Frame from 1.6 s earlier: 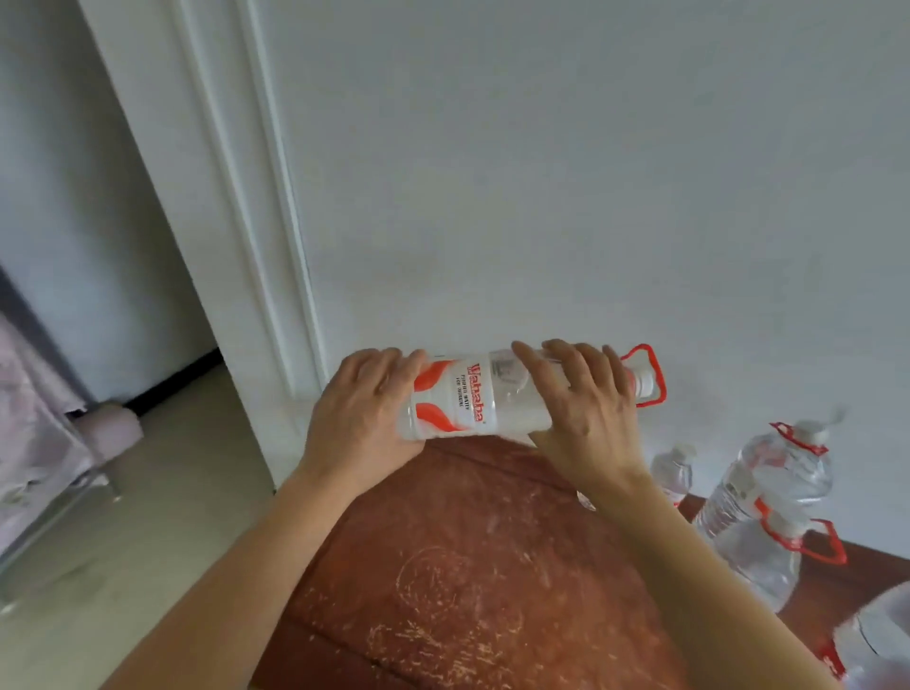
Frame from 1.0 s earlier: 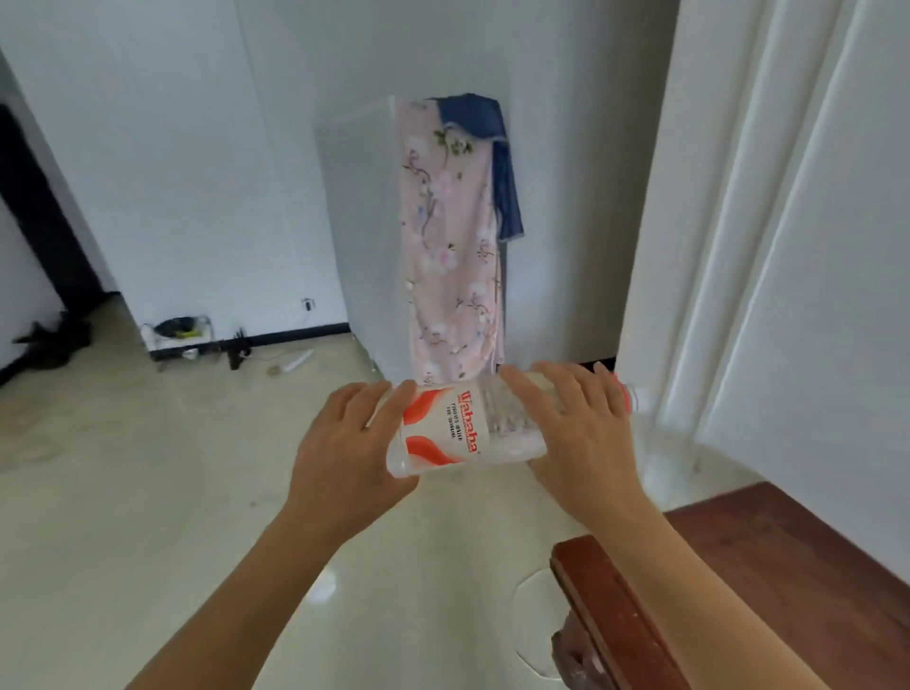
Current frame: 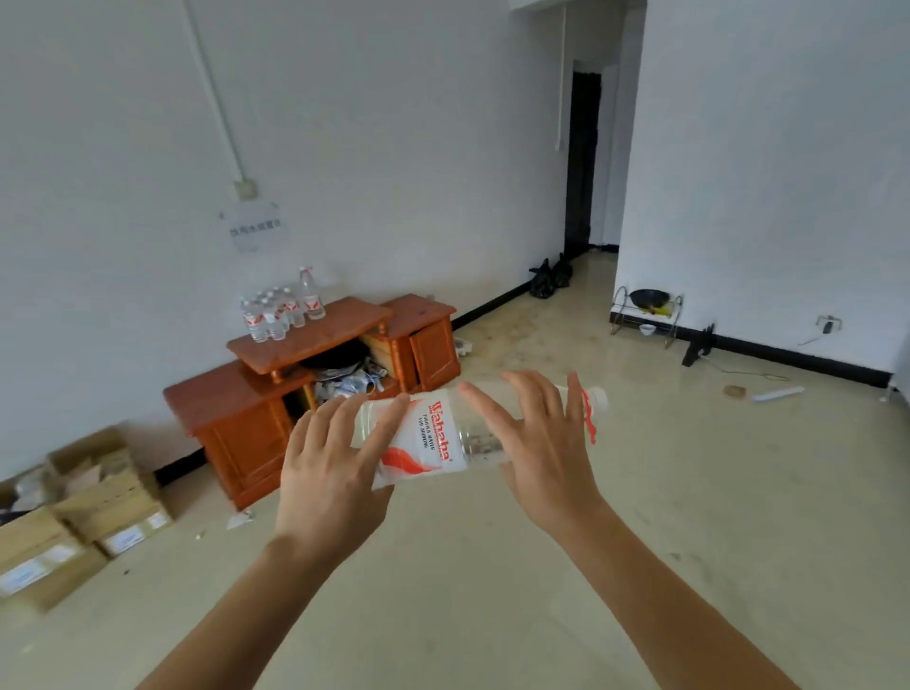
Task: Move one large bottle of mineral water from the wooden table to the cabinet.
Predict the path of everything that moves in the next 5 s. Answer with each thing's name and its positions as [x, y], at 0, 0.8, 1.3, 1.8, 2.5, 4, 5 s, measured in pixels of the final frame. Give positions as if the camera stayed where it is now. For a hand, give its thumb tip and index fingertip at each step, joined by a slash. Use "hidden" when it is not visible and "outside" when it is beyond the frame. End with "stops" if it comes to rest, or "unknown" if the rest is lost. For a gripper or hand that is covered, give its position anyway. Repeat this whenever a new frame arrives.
large Wahaha water bottle with red handle: [462, 430] [385, 316] [391, 266] [376, 251] [347, 279] [351, 326] [319, 293]
left hand: [395, 495]/[392, 400] [356, 330]/[345, 287] [368, 272]/[361, 237] [371, 243]/[358, 227] [336, 266]/[326, 252] [342, 313]/[328, 306] [305, 276]/[297, 266]
right hand: [515, 459]/[473, 381] [412, 311]/[380, 272] [408, 253]/[389, 230] [394, 243]/[377, 221] [353, 265]/[341, 252] [341, 296]/[349, 302] [311, 275]/[316, 271]

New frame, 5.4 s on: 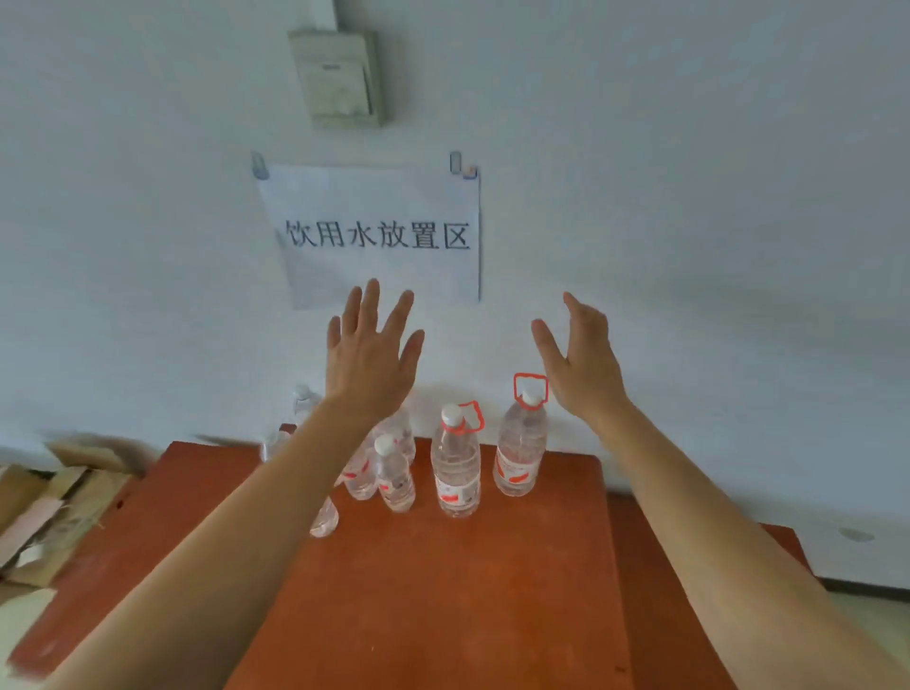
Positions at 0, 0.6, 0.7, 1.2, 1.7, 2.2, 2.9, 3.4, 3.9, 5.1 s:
right hand: [539, 319]/[570, 291] outside outside unknown

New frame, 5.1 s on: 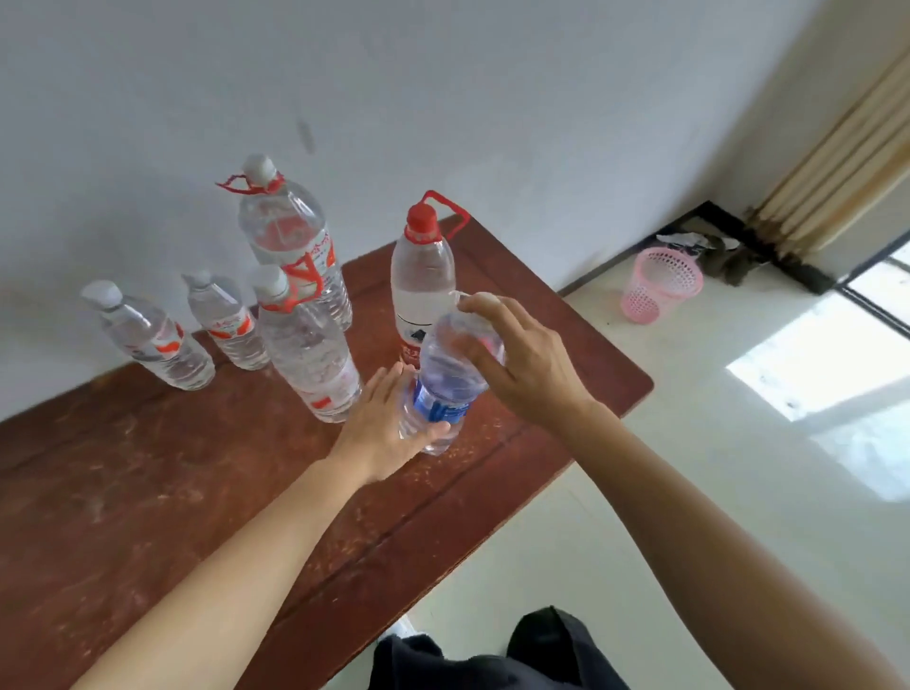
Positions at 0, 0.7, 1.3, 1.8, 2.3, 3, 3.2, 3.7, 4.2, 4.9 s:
large blue-label water bottle with white handle: [449, 377] [529, 378] [524, 379] [550, 391] outside hidden hidden hidden hidden hidden
left hand: [448, 420]/[415, 365] [541, 405]/[495, 351] [503, 407]/[496, 346] [516, 433]/[514, 361] [766, 542]/[877, 454] unknown
right hand: [466, 332]/[463, 305] [610, 342]/[597, 340] [559, 393]/[540, 331] [586, 413]/[577, 355] outside unknown

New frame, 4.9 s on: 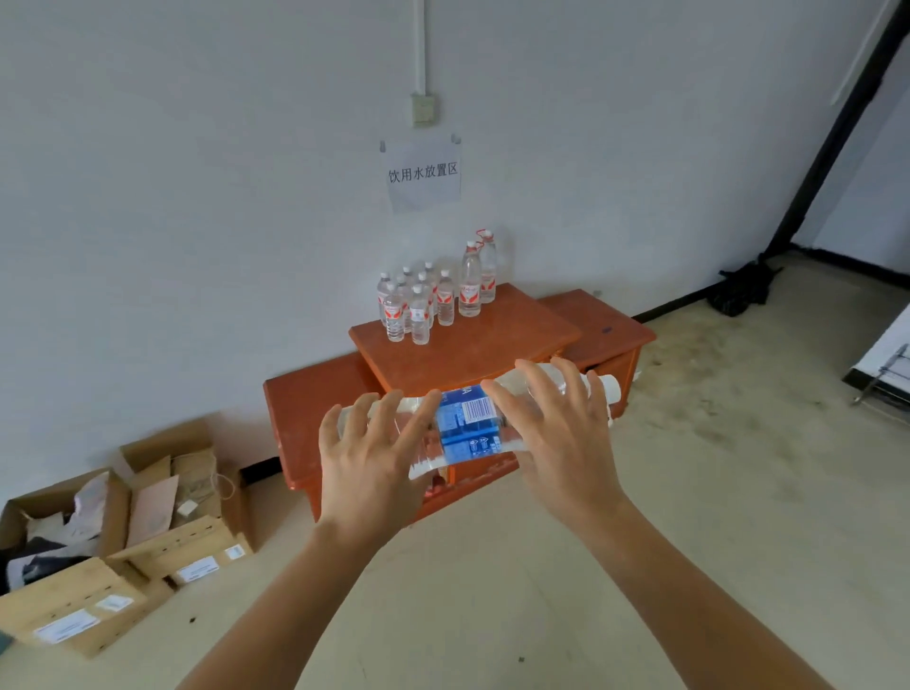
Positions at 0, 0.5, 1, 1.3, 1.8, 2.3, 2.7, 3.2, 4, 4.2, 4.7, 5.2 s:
large blue-label water bottle with white handle: [476, 421] [568, 299] [539, 243] [526, 231] [526, 247] [513, 254] [506, 262] [512, 246] hidden hidden hidden hidden
left hand: [425, 478]/[425, 397] [537, 331]/[536, 283] [516, 272]/[509, 243] [511, 258]/[498, 234] [521, 268]/[507, 255] [518, 282]/[502, 278] [503, 290]/[498, 289] [479, 231]/[474, 237] [472, 176]/[446, 159] [515, 200]/[503, 180] outside unknown
right hand: [510, 449]/[498, 378] [592, 324]/[588, 282] [550, 267]/[546, 230] [534, 234]/[566, 206] [537, 228]/[540, 239] [508, 239]/[514, 236] [501, 249]/[501, 246] [508, 231]/[526, 220] [452, 169]/[433, 133] [461, 185]/[428, 138] [710, 438]/[693, 317] unknown

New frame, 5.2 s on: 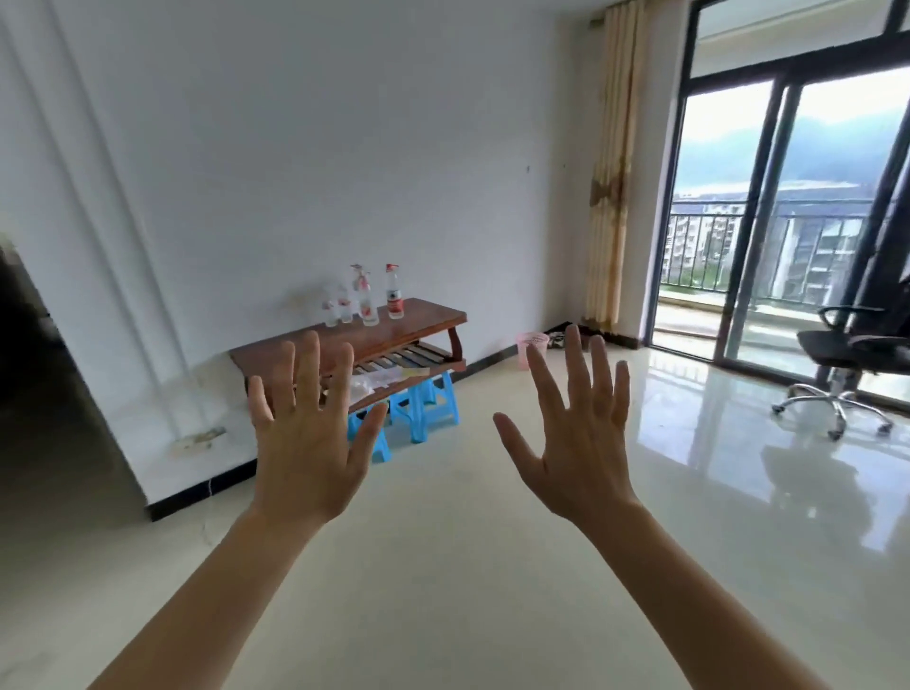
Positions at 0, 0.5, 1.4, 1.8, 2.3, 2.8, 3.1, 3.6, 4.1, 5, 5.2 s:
large Wahaha water bottle with red handle: [365, 300] [365, 300] [365, 300] [365, 300] [365, 300] [364, 300] [365, 302] [369, 305] [372, 318] [372, 314] [371, 286]
left hand: [375, 406]/[342, 352] [290, 330]/[265, 306] [353, 268]/[341, 257] [348, 270]/[338, 261] [362, 279]/[350, 272] [375, 304]/[361, 303] [375, 306]/[363, 305] [364, 315]/[360, 313] [370, 327]/[364, 319] [363, 325]/[357, 315] [362, 296]/[357, 285]
right hand: [503, 411]/[536, 341] [354, 326]/[361, 285] [384, 258]/[390, 243] [370, 265]/[373, 251] [382, 276]/[385, 264] [385, 286]/[386, 277] [386, 292]/[390, 282] [376, 293]/[379, 294] [384, 312]/[391, 319] [371, 317]/[371, 309] [372, 291]/[373, 280]

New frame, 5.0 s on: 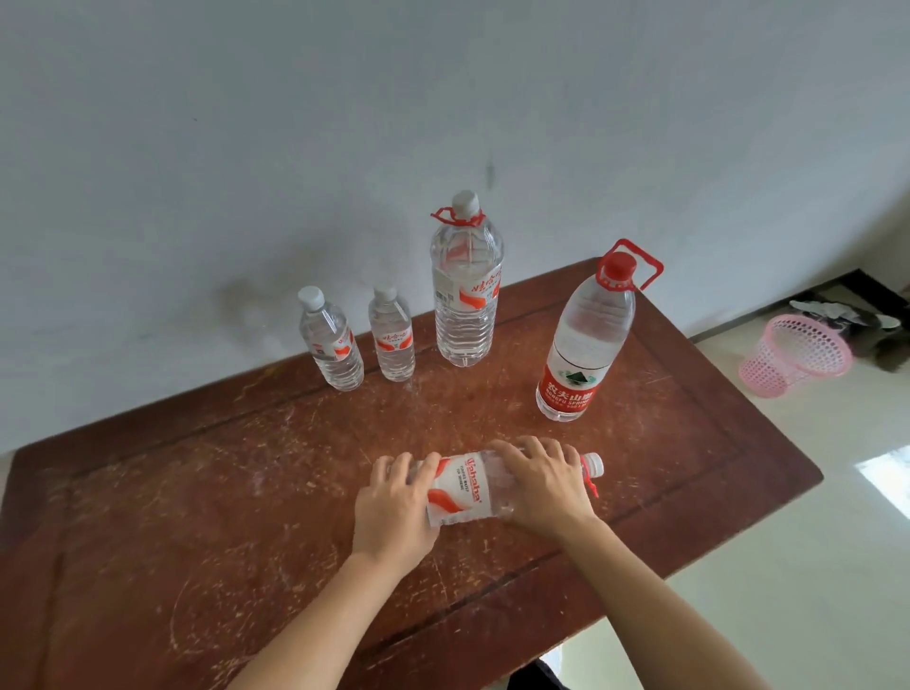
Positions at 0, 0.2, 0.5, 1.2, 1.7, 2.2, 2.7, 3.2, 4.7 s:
large Wahaha water bottle with red handle: [486, 485] [519, 409] [772, 405] hidden hidden hidden hidden hidden hidden
left hand: [442, 532]/[429, 462] [462, 449]/[449, 377] [617, 406]/[659, 306] unknown
right hand: [481, 501]/[488, 434] [515, 439]/[531, 369] [771, 454]/[878, 347] unknown

